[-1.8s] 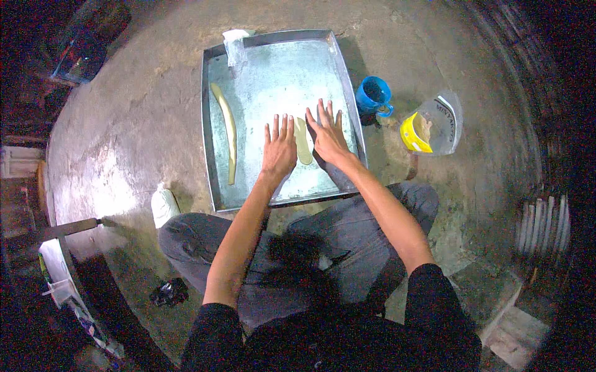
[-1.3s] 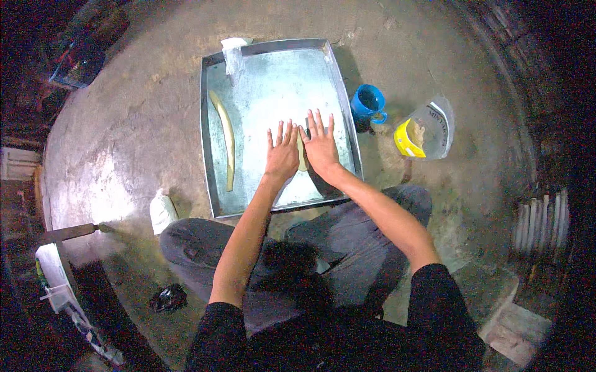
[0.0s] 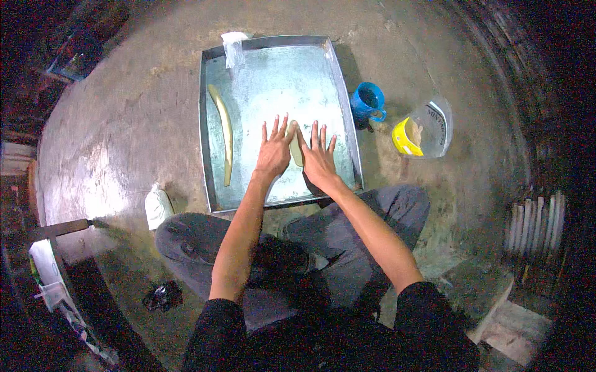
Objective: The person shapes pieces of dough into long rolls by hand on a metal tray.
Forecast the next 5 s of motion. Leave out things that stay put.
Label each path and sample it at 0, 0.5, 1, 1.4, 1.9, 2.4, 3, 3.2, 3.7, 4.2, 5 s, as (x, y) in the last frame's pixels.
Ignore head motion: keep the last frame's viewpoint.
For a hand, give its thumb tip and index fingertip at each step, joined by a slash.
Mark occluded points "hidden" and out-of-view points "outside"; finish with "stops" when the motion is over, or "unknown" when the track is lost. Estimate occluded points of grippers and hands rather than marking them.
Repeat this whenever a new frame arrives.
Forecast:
left hand: (284, 145)/(294, 121) (280, 144)/(287, 119) (280, 148)/(281, 122) (281, 147)/(280, 121) (283, 145)/(277, 120) (285, 145)/(286, 120) (299, 140)/(268, 117) (298, 133)/(264, 109) (295, 130)/(260, 93) (294, 132)/(262, 95) (295, 146)/(264, 100)
right hand: (307, 154)/(300, 129) (305, 148)/(300, 125) (303, 146)/(298, 123) (301, 149)/(295, 125) (300, 151)/(294, 126) (304, 144)/(297, 125) (296, 131)/(316, 101) (295, 129)/(309, 96) (290, 125)/(299, 81) (292, 128)/(304, 78) (296, 139)/(299, 91)

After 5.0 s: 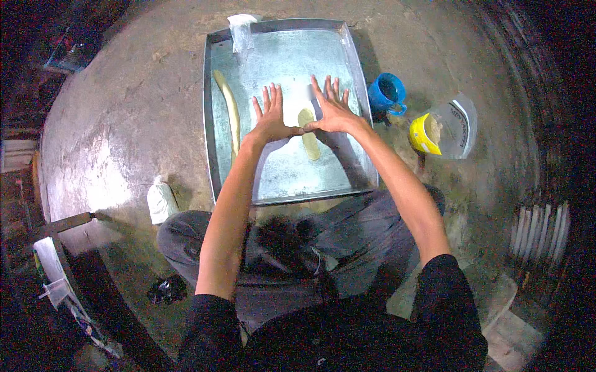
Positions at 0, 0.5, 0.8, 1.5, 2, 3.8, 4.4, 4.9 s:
right hand: (307, 129)/(312, 78) (308, 130)/(324, 77) (309, 135)/(324, 83) (306, 140)/(320, 83) (309, 143)/(319, 86) (312, 152)/(321, 94) (310, 158)/(313, 101) (309, 162)/(313, 109)

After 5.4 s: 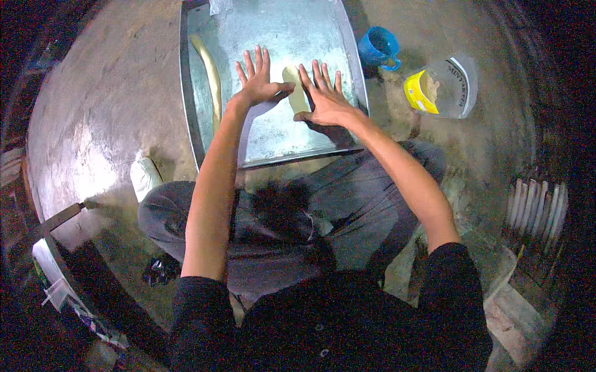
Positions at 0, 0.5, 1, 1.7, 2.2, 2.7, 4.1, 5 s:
left hand: (296, 88)/(261, 48) (291, 87)/(258, 49) (292, 88)/(260, 50) (289, 86)/(278, 55) (271, 77)/(277, 62) (282, 81)/(289, 71) (290, 86)/(290, 79) (295, 89)/(292, 80)
right hand: (294, 121)/(302, 66) (298, 110)/(307, 62) (302, 103)/(311, 60) (305, 87)/(301, 64) (294, 67)/(293, 64) (300, 66)/(298, 62) (306, 87)/(301, 77) (307, 87)/(300, 77)

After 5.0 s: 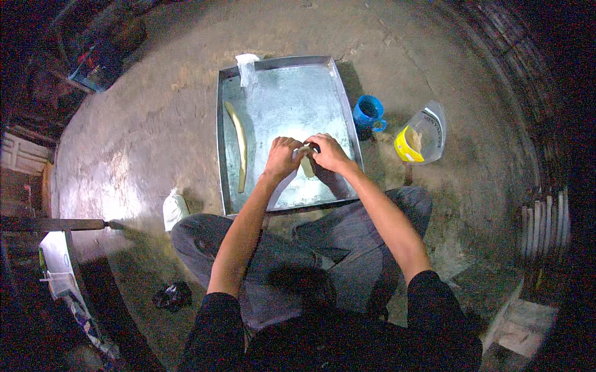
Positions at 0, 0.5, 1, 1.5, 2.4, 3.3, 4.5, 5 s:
left hand: (304, 153)/(302, 146) (298, 151)/(297, 140) (308, 178)/(304, 171) (307, 176)/(306, 171) (305, 164)/(303, 161) (302, 160)/(298, 158) (302, 158)/(298, 154) (303, 154)/(299, 148)
right hand: (314, 152)/(308, 143) (314, 145)/(310, 134) (314, 175)/(314, 164) (315, 175)/(316, 167) (315, 165)/(315, 159) (311, 158)/(312, 153) (314, 157)/(311, 151) (310, 150)/(308, 146)

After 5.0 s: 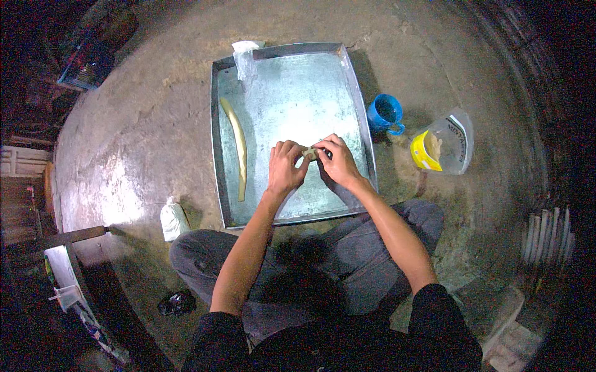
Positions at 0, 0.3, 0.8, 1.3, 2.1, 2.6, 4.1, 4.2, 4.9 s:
small pale yellow dough piece: (310, 153) (310, 153) (311, 153) (310, 154) (310, 150) (306, 154) (311, 138) stops
left hand: (309, 157)/(305, 150) (307, 153)/(303, 149) (304, 154)/(303, 149) (309, 156)/(305, 150) (308, 157)/(305, 148) (304, 159)/(300, 141) (302, 133)/(297, 137) (303, 133)/(297, 137) (298, 130)/(295, 136)
right hand: (318, 152)/(316, 147) (317, 150)/(315, 146) (317, 151)/(315, 146) (318, 155)/(314, 146) (322, 149)/(319, 143) (313, 164)/(311, 146) (317, 136)/(314, 133) stops

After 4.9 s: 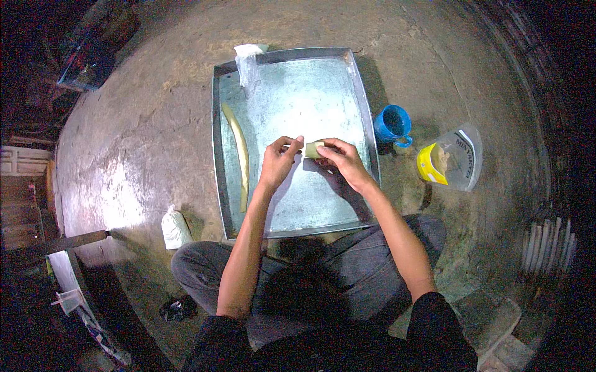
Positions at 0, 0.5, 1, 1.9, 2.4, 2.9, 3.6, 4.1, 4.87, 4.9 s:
small pale yellow dough piece: (313, 150) (314, 150) (313, 152) (314, 149) (317, 148) (317, 148) (314, 153) (317, 159) stops
left hand: (302, 140)/(299, 145) (306, 143)/(303, 147) (307, 143)/(304, 150) (306, 141)/(305, 146) (310, 144)/(306, 147) (309, 144)/(307, 148) (306, 145)/(305, 152) (301, 155)/(299, 151) (305, 160)/(308, 154) (305, 160)/(308, 154)
right hand: (320, 149)/(316, 145) (320, 149)/(316, 146) (320, 150)/(315, 147) (319, 149)/(323, 145) (325, 144)/(323, 145) (326, 143)/(324, 145) (321, 149)/(322, 150) (325, 158)/(325, 145) stops

